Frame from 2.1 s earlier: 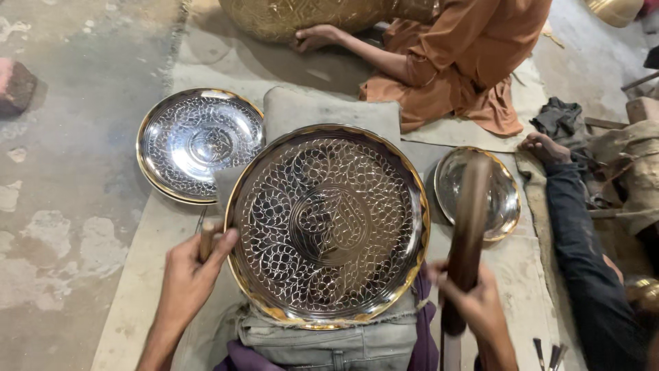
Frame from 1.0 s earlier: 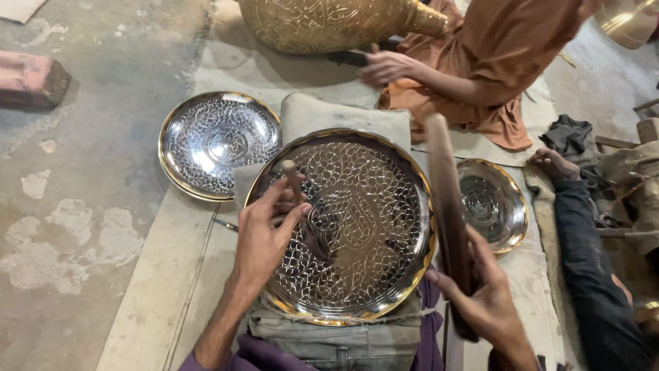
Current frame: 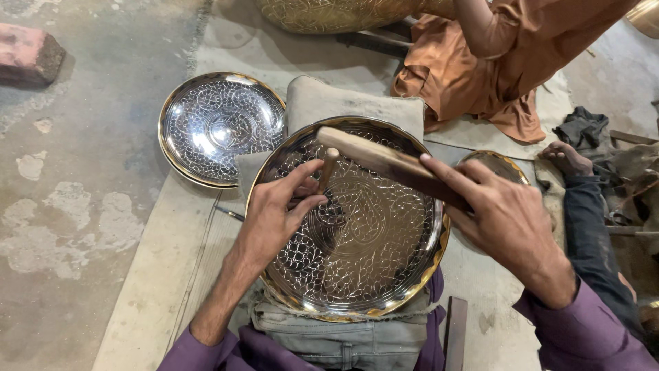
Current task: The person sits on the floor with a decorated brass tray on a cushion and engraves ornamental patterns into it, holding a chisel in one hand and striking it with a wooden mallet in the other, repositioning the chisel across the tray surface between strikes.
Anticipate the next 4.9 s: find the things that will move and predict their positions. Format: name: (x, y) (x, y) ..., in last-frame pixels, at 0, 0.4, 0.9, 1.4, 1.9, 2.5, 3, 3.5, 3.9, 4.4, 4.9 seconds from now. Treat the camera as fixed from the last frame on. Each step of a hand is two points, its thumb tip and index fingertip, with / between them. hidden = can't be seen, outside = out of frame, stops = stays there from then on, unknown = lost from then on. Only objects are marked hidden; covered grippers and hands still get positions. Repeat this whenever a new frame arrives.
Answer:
small chisel: (325, 173) (327, 175) (329, 178) (324, 178) (320, 180) (316, 187) (319, 186) (321, 189) (333, 192) (359, 214) (364, 227)
flat wooden mallet stick: (407, 172) (406, 140) (408, 141) (403, 139) (399, 135) (425, 166) (431, 169) (399, 146) (413, 177) (459, 248) (427, 273)
left hand: (324, 201)/(322, 161) (323, 201)/(321, 163) (325, 202)/(325, 163) (322, 204)/(320, 169) (323, 205)/(315, 173) (323, 209)/(309, 177) (323, 212)/(314, 176) (322, 214)/(316, 183) (327, 219)/(331, 182) (327, 230)/(363, 201) (330, 231)/(364, 214)
right hand: (445, 207)/(428, 152) (444, 185)/(435, 130) (453, 181)/(437, 121) (453, 179)/(431, 130) (440, 177)/(424, 127) (435, 181)/(401, 135) (449, 182)/(415, 143) (453, 190)/(421, 135) (439, 213)/(436, 154) (442, 280)/(465, 233) (430, 304)/(456, 265)

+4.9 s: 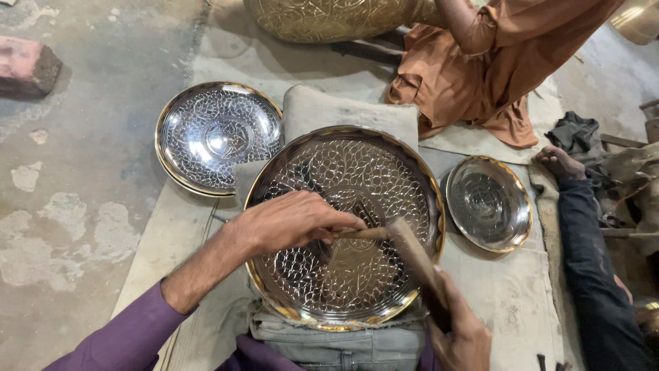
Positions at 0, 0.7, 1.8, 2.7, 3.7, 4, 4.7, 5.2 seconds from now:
small chisel: (361, 234) (359, 227) (322, 201) (319, 204) (312, 213) (315, 213) (321, 209) (343, 216)
flat wooden mallet stick: (425, 278) (463, 268) (430, 201) (412, 177) (422, 197) (403, 192) (421, 195) (417, 214)
left hand: (328, 238)/(361, 221) (330, 239)/(362, 215) (318, 225)/(319, 189) (316, 228)/(317, 195) (316, 232)/(310, 202) (316, 236)/(310, 203) (317, 232)/(320, 198) (328, 237)/(342, 201)
right hand: (429, 310)/(454, 270) (433, 292)/(456, 257) (443, 222)/(426, 175) (443, 211)/(433, 164) (434, 209)/(411, 161) (438, 217)/(413, 167) (441, 222)/(431, 165) (447, 247)/(439, 194)

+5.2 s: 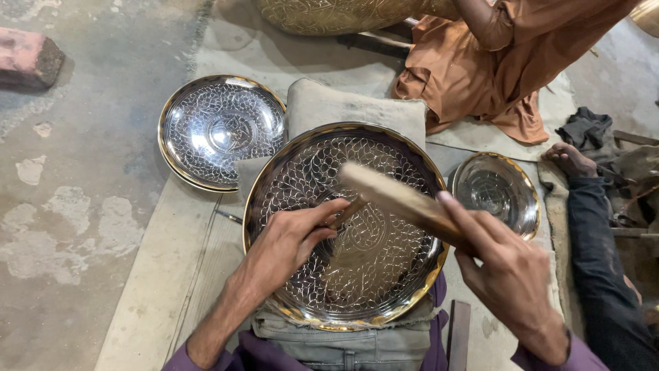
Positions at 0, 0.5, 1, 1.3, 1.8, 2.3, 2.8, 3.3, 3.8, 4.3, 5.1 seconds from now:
small chisel: (347, 213) (360, 226) (320, 203) (318, 208) (322, 209) (328, 210) (333, 216) (365, 235) (368, 235) (363, 228) (320, 213)
flat wooden mallet stick: (422, 212) (473, 248) (422, 209) (433, 192) (432, 191) (442, 205) (437, 214) (454, 261) (454, 265) (457, 248) (415, 182)
left hand: (332, 234)/(346, 198) (329, 240)/(362, 211) (324, 228)/(318, 194) (323, 229)/(316, 196) (325, 231)/(318, 198) (322, 235)/(325, 201) (327, 237)/(332, 202) (336, 251)/(368, 225) (339, 249)/(372, 225) (327, 245)/(365, 213) (324, 237)/(318, 204)
right hand: (452, 246)/(446, 192) (457, 273)/(473, 229) (459, 238)/(435, 187) (451, 207)/(433, 155) (448, 204)/(422, 161) (451, 217)/(432, 172) (454, 230)/(441, 184) (460, 293)/(471, 253) (459, 300)/(477, 260) (459, 281)/(474, 243) (443, 223)/(427, 161)

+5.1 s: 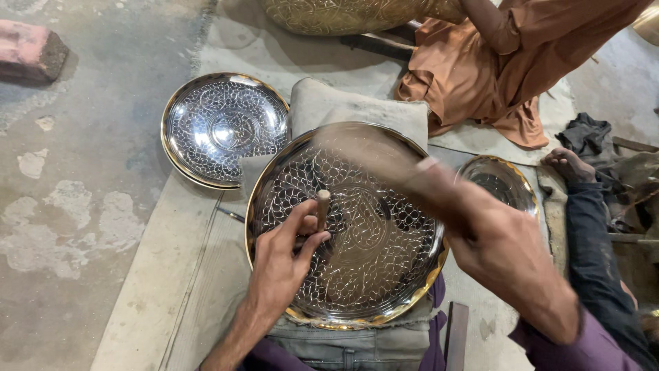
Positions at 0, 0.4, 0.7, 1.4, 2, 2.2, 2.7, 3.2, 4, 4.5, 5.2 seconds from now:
small chisel: (321, 212) (349, 219) (347, 220) (299, 228) (304, 233) (306, 236) (309, 239) (277, 252) (325, 178) (336, 175) (338, 175)
flat wooden mallet stick: (417, 182) (422, 211) (435, 202) (406, 199) (403, 211) (414, 217) (378, 216) (405, 179) (469, 199) (431, 174) (430, 164)
left hand: (324, 236)/(319, 203) (336, 244)/(348, 209) (331, 242)/(342, 208) (319, 240)/(309, 226) (321, 243)/(310, 227) (324, 246)/(310, 231) (324, 247)/(311, 233) (307, 247)/(302, 236) (331, 205)/(321, 161) (335, 204)/(333, 166) (335, 202)/(336, 164)
right hand: (444, 224)/(430, 162) (456, 238)/(437, 188) (466, 238)/(464, 188) (434, 211)/(383, 167) (428, 218)/(373, 186) (425, 217)/(363, 183) (418, 224)/(368, 193) (445, 219)/(442, 177) (463, 247)/(480, 214) (463, 214)/(453, 161) (462, 195)/(449, 144)

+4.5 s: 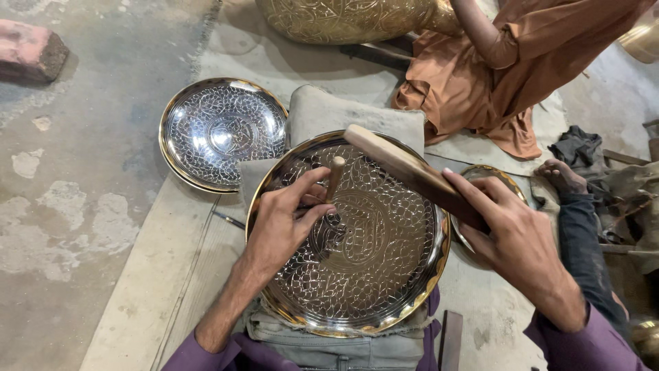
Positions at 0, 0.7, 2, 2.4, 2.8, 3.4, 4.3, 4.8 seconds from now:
small chisel: (334, 181) (336, 181) (338, 190) (323, 192) (304, 212) (305, 214) (297, 205) (330, 195)
flat wooden mallet stick: (427, 181) (427, 171) (440, 156) (424, 172) (439, 182) (437, 185) (380, 173) (412, 152)
left hand: (332, 210)/(331, 172) (332, 207)/(333, 170) (330, 217)/(334, 179) (327, 217)/(321, 181) (319, 219)/(307, 206) (320, 219)/(302, 203) (321, 216)/(304, 203) (331, 218)/(330, 189)
right hand: (459, 222)/(449, 170) (458, 203)/(445, 153) (473, 209)/(462, 148) (456, 194)/(435, 148) (423, 184)/(386, 148) (437, 185)/(379, 159) (412, 180)/(372, 144) (456, 196)/(445, 145)

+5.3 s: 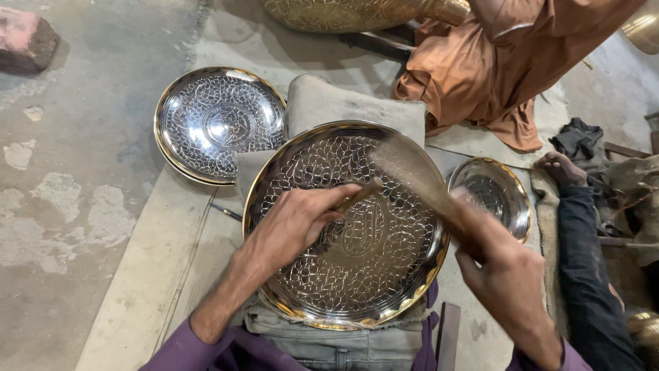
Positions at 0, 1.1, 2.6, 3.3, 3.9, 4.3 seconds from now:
small chisel: (358, 196) (314, 196) (335, 194) (327, 191) (322, 192) (305, 207)
flat wooden mallet stick: (438, 200) (420, 169) (431, 171) (431, 172) (431, 169) (421, 178)
left hand: (341, 217)/(359, 184) (325, 213)/(312, 180) (327, 219)/(332, 185) (325, 217)/(325, 180) (323, 218)/(318, 182) (317, 219)/(308, 198)
right hand: (464, 241)/(475, 192) (443, 177)/(411, 141) (462, 209)/(453, 153) (463, 212)/(452, 156) (459, 184)/(433, 141) (420, 180)/(375, 150)

